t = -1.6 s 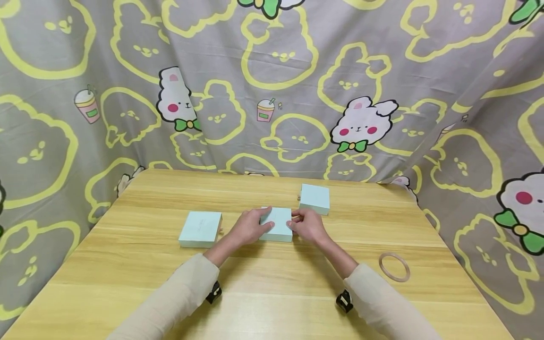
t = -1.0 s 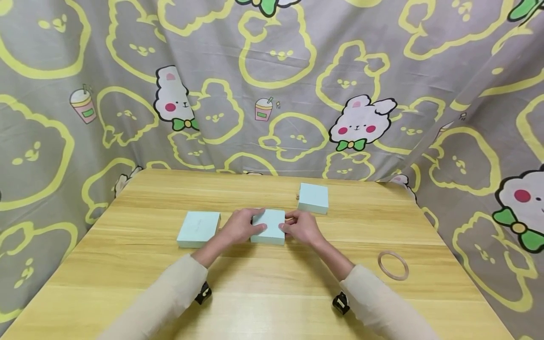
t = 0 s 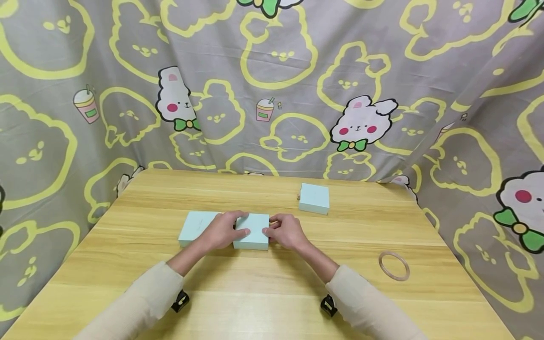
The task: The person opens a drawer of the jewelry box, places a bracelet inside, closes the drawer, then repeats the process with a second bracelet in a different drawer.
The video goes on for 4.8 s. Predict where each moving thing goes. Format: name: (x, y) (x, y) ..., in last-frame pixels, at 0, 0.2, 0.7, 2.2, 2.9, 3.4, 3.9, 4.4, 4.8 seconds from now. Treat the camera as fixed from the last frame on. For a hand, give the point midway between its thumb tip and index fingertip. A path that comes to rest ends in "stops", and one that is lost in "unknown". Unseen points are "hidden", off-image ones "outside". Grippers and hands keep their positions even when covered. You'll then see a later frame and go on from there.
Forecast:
light blue jewelry box: (314, 198) (314, 198) (314, 198) (314, 198) (314, 199) (313, 207) (309, 215) (310, 215) (311, 219)
left hand: (248, 223) (248, 224) (248, 224) (303, 190) (305, 204) (302, 216) (297, 224) (294, 217) (297, 215)
right hand: (265, 227) (265, 227) (265, 227) (329, 195) (328, 199) (325, 205) (320, 210) (325, 217) (325, 231)

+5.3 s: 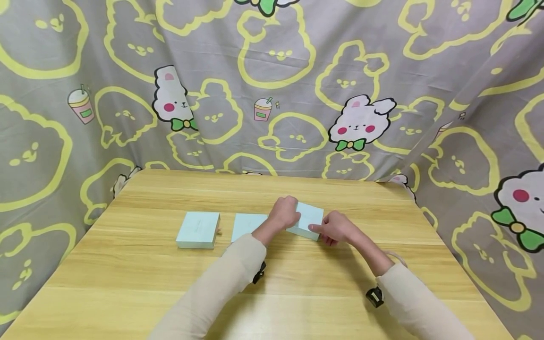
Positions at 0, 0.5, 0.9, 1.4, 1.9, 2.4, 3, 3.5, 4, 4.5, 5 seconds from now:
left hand: (298, 212) (292, 226) (291, 225) (291, 220) (298, 218) stops
right hand: (318, 235) (322, 209) (319, 213) (318, 220) (314, 222) (316, 219) (318, 228) (318, 230) (318, 230) (321, 231) (326, 232)

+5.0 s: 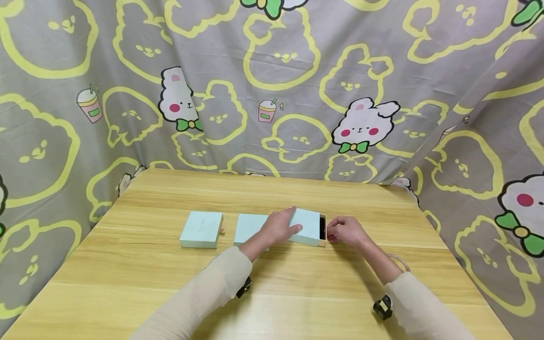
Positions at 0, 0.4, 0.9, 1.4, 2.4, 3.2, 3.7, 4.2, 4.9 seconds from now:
pale pink bangle bracelet: (397, 266) (397, 266) (397, 266) (397, 266) (397, 266) (397, 266) (397, 266) (391, 265) (378, 254)
right hand: (328, 233) (332, 234) (337, 234) (345, 237) (349, 237) (374, 238) (392, 251) (391, 254) (386, 248)

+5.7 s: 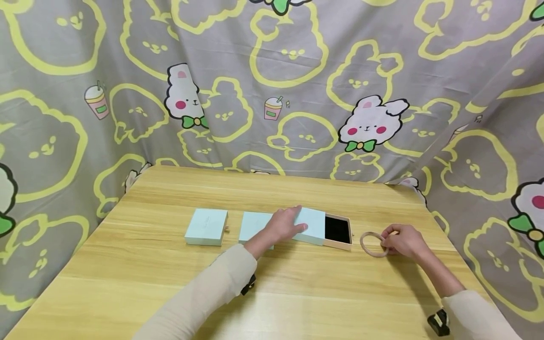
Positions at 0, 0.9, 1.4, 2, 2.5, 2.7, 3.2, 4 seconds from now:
pale pink bangle bracelet: (374, 244) (369, 229) (356, 225) (343, 227) (338, 228) stops
right hand: (385, 243) (381, 229) (367, 223) (354, 223) (347, 224) stops

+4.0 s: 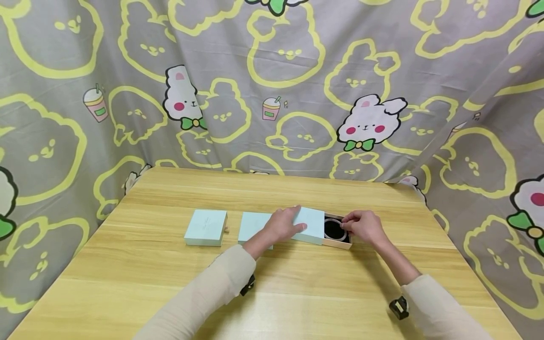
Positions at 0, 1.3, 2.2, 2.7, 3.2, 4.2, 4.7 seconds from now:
right hand: (344, 226) (350, 224) (340, 223) (334, 222) (326, 222) (323, 224) (324, 229)

